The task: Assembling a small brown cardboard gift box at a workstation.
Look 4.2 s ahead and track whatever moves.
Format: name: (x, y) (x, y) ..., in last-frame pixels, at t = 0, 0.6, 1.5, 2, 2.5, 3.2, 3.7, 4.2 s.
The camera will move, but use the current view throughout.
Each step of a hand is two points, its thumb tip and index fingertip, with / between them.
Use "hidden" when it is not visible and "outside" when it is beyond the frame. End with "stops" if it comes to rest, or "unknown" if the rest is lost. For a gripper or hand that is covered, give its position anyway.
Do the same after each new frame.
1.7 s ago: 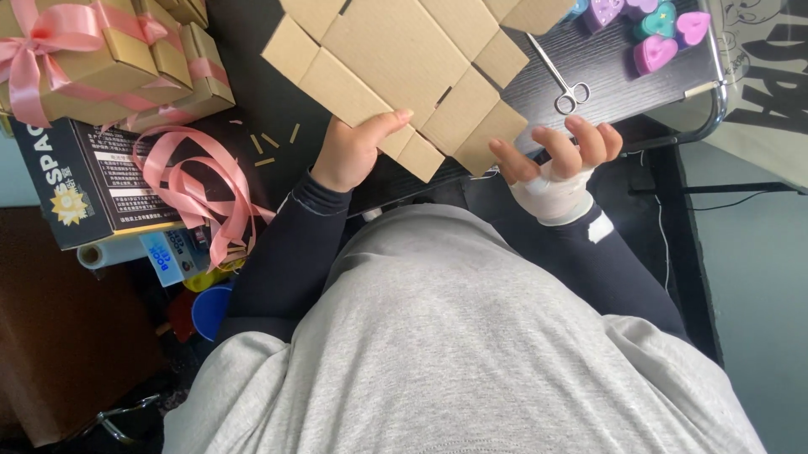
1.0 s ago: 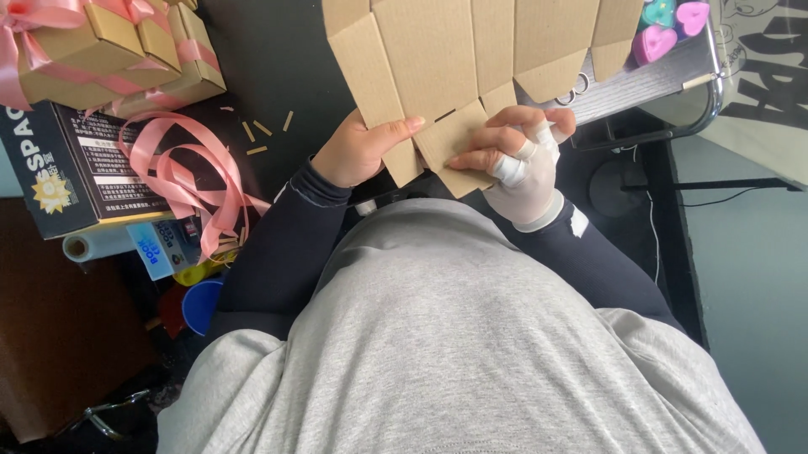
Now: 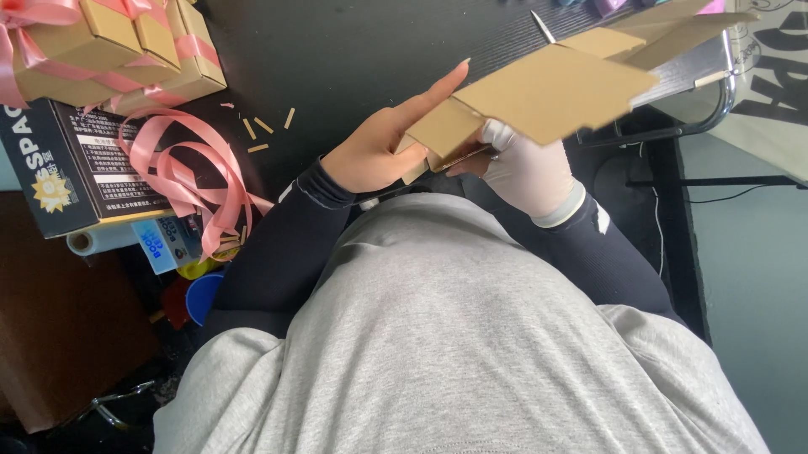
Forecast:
brown cardboard gift box: (511, 103) (504, 94) (463, 98) (418, 67) (455, 131) (448, 135) (446, 132) (442, 128)
left hand: (424, 143)/(452, 71) (423, 143)/(429, 57) (431, 129)/(420, 59) (365, 73)/(366, 69) (422, 104)/(425, 89) (401, 71)/(409, 59) (403, 68)/(408, 54) (397, 69)/(402, 53)
right hand: (449, 172)/(456, 144) (457, 165)/(471, 135) (495, 108)/(519, 43) (541, 101)/(573, 47) (450, 42)/outside (438, 48)/(442, 44) (431, 36)/(423, 32) (433, 44)/(408, 30)

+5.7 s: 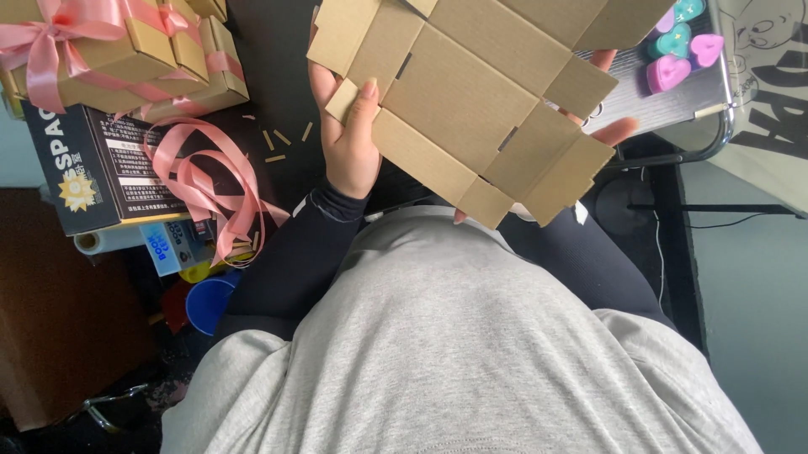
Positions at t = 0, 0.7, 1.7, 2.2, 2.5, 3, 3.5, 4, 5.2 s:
brown cardboard gift box: (454, 101) (447, 95) (417, 88) (411, 100) (424, 88) (438, 95) (447, 83) (437, 81) (404, 62)
left hand: (366, 88)/(336, 42) (363, 108)/(318, 46) (352, 81)/(347, 33) (365, 86)/(362, 35) (390, 94)/(380, 43) (446, 131)/(409, 52) (417, 127)/(432, 90) (444, 148)/(429, 86) (445, 135)/(393, 94)
right hand: (646, 132)/(596, 50) (489, 142)/(549, 104) (423, 184)/(455, 162) (443, 184)/(438, 175) (434, 172)/(448, 146) (461, 162)/(488, 166) (499, 141)/(503, 131) (457, 175)/(458, 187) (474, 98)/(438, 68)

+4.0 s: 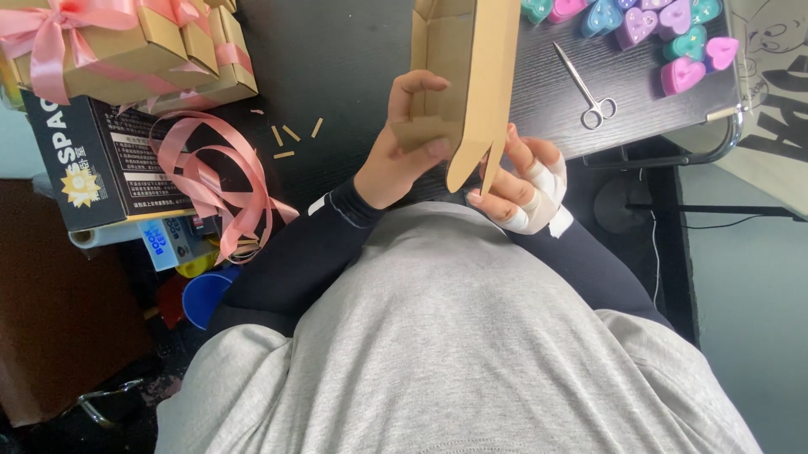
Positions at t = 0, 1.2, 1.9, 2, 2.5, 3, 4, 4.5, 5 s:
brown cardboard gift box: (452, 78) (418, 57) (429, 148) (431, 158) (438, 160) (433, 164) (439, 158) (434, 166) (393, 151)
left hand: (456, 147)/(443, 83) (455, 133)/(407, 89) (480, 165)/(406, 75) (428, 138)/(425, 68) (480, 175)/(450, 99) (486, 185)/(455, 116) (479, 182)/(438, 111) (476, 184)/(438, 123) (385, 135)/(415, 82)
right hand: (466, 175)/(469, 187) (487, 97)/(450, 65) (461, 132)/(434, 123) (457, 136)/(446, 126) (459, 148)/(457, 130) (457, 146)/(457, 122) (456, 141)/(455, 125) (458, 143)/(456, 121) (483, 135)/(434, 112)

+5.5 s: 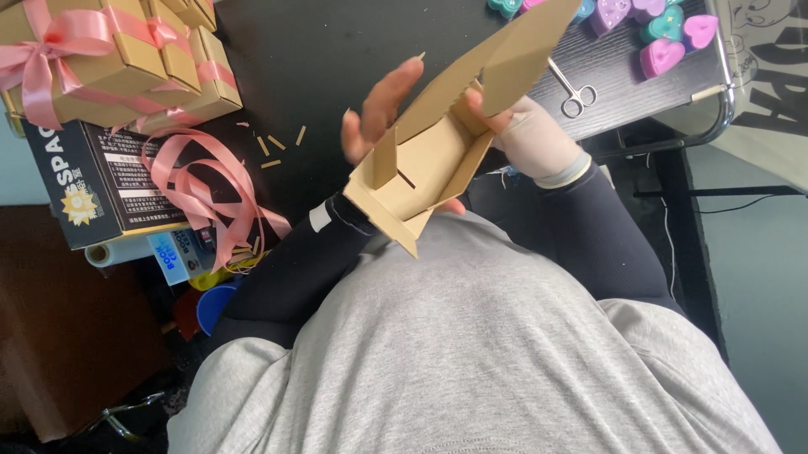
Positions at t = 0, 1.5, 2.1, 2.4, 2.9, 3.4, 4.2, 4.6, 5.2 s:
brown cardboard gift box: (429, 158) (434, 153) (429, 151) (422, 136) (464, 113) (464, 117) (432, 113) (437, 114) (430, 110)
left hand: (461, 210)/(364, 123) (448, 208)/(345, 116) (446, 208)/(344, 115) (334, 128)/(395, 91) (403, 187)/(426, 131) (439, 168)/(383, 51) (434, 148)/(354, 51) (421, 198)/(368, 57) (431, 224)/(365, 73)
right hand: (481, 98)/(455, 92) (534, 101)/(478, 93) (501, 139)/(470, 128) (547, 95)/(470, 75) (504, 133)/(506, 33) (475, 181)/(511, 37) (475, 257)/(448, 143) (446, 205)/(447, 159) (448, 177)/(455, 156)

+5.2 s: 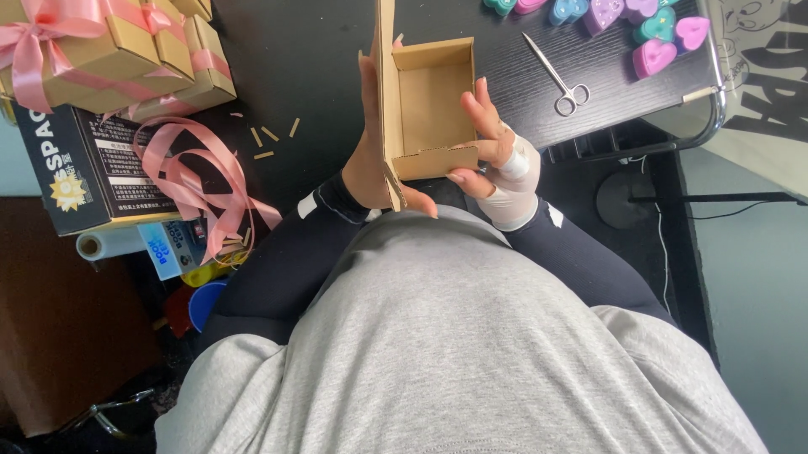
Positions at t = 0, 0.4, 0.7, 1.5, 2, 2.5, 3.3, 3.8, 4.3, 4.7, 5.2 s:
brown cardboard gift box: (432, 108) (414, 106) (415, 105) (471, 148) (444, 150) (442, 151) (441, 154) (439, 154) (435, 151) (409, 94) (450, 110)
left hand: (432, 224)/(366, 70) (467, 167)/(399, 109) (449, 170)/(383, 151) (361, 108)/(361, 41) (391, 106)/(452, 97) (394, 109)/(456, 103) (399, 116)/(458, 106) (398, 117)/(457, 104) (395, 111)/(456, 100) (338, 110)/(382, 44) (357, 120)/(338, 44)
right hand: (449, 176)/(456, 155) (449, 161)/(483, 58) (447, 146)/(450, 88) (503, 133)/(502, 70) (459, 133)/(467, 87) (458, 139)/(463, 99) (467, 141)/(469, 89) (472, 127)/(475, 89) (475, 127)/(463, 91) (606, 127)/(507, 60) (522, 97)/(526, 58)

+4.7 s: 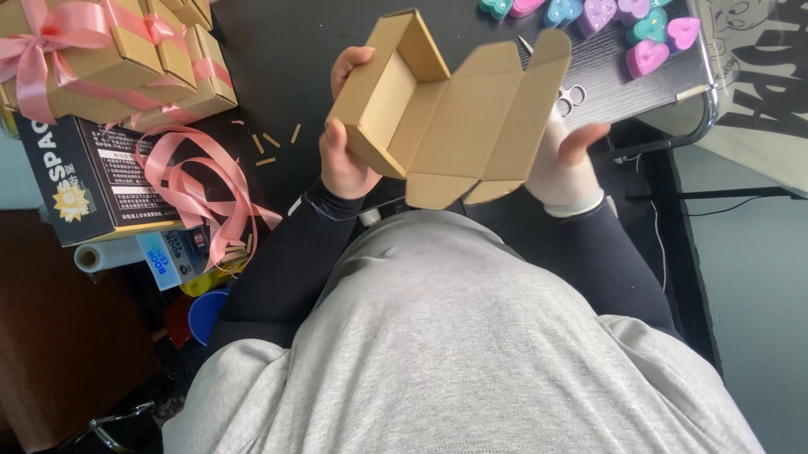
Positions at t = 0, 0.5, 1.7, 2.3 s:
brown cardboard gift box: (404, 103) (445, 118) (466, 114) (415, 90)
left hand: (334, 119)/(376, 56) (352, 129)/(334, 56) (464, 168)/(410, 66) (419, 133)/(344, 60)
right hand: (595, 133)/(499, 69) (515, 105)/(517, 67) (526, 80)/(530, 9) (593, 116)/(599, 104)

